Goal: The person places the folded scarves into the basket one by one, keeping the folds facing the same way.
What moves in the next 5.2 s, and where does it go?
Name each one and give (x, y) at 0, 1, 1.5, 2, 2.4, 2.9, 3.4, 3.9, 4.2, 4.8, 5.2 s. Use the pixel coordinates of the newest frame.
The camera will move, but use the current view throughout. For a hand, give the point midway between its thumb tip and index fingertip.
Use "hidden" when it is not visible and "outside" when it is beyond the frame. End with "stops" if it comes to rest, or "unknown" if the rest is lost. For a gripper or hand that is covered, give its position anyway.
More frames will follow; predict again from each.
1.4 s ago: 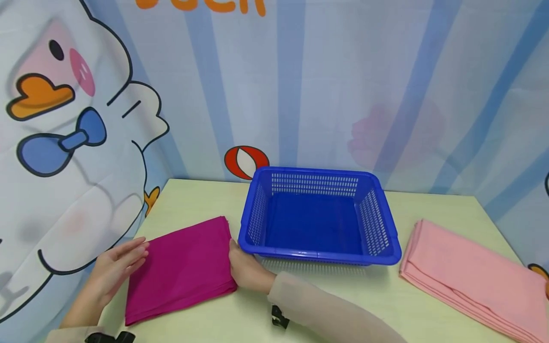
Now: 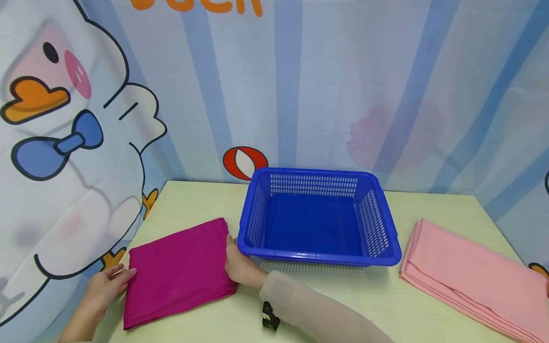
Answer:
folded magenta scarf: (180, 272) (180, 272) (180, 272) (180, 273) (180, 273) (180, 273) (178, 273) (175, 274) (172, 275) (163, 277) (158, 274)
left hand: (141, 258) (144, 262) (144, 262) (144, 263) (143, 261) (144, 259) (144, 259) (140, 256) (138, 257) (133, 253) (128, 249)
right hand: (232, 238) (232, 233) (232, 237) (230, 242) (231, 241) (227, 238) (226, 239) (224, 238) (221, 239) (210, 240) (207, 239)

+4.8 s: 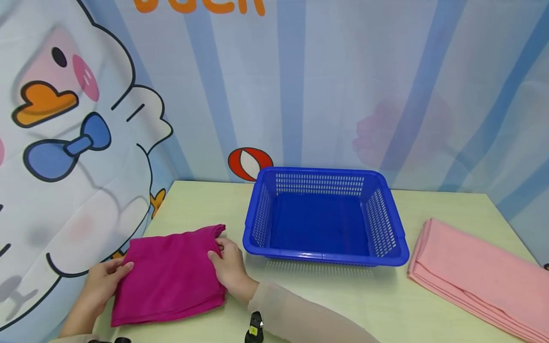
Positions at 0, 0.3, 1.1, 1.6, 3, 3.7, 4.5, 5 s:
folded magenta scarf: (170, 275) (165, 273) (166, 260) (177, 252) (211, 232) (228, 227) (250, 219) (267, 213)
left hand: (141, 252) (136, 248) (136, 238) (143, 229) (172, 209) (185, 203) (206, 196) (222, 190)
right hand: (216, 240) (213, 238) (215, 226) (225, 217) (260, 201) (274, 197) (294, 191) (309, 187)

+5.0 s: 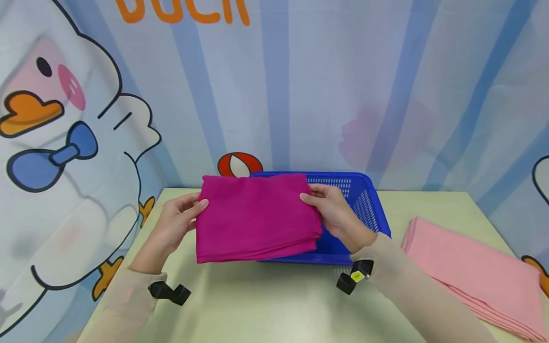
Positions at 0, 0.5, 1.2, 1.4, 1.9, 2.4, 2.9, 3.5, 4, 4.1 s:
folded magenta scarf: (257, 216) (273, 212) (290, 206) (293, 205) (300, 206) (306, 209) (310, 210) stops
left hand: (213, 195) (226, 190) (241, 184) (245, 184) (252, 184) (259, 187) (264, 189) stops
right hand: (298, 190) (312, 186) (327, 182) (330, 182) (336, 182) (340, 187) stops

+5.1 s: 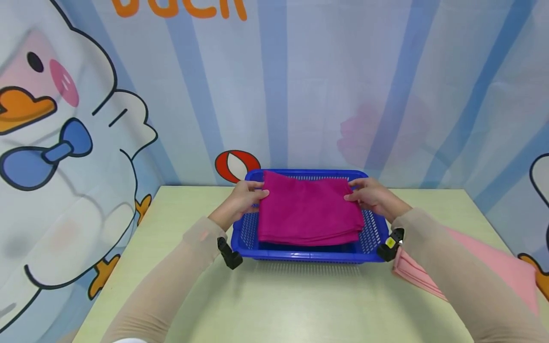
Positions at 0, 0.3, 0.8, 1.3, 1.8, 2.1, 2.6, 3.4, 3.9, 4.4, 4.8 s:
right hand: (340, 189) (339, 190) (339, 192) (338, 194) (338, 196) (336, 197) (335, 200) (336, 201) (338, 203) (339, 198) (340, 197)

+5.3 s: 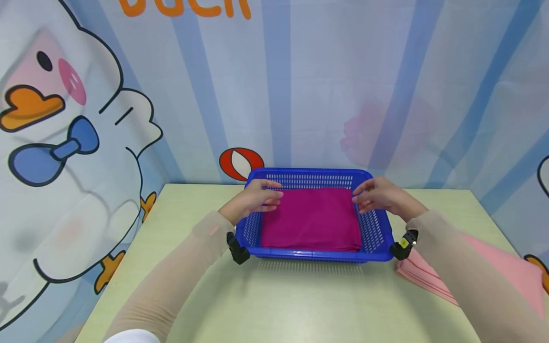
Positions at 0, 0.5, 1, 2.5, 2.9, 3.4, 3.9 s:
left hand: (281, 189) (286, 191) (291, 194) (326, 213) (333, 217) (344, 221) (351, 223)
right hand: (346, 195) (346, 198) (352, 199) (386, 219) (399, 224) (413, 229) (434, 237)

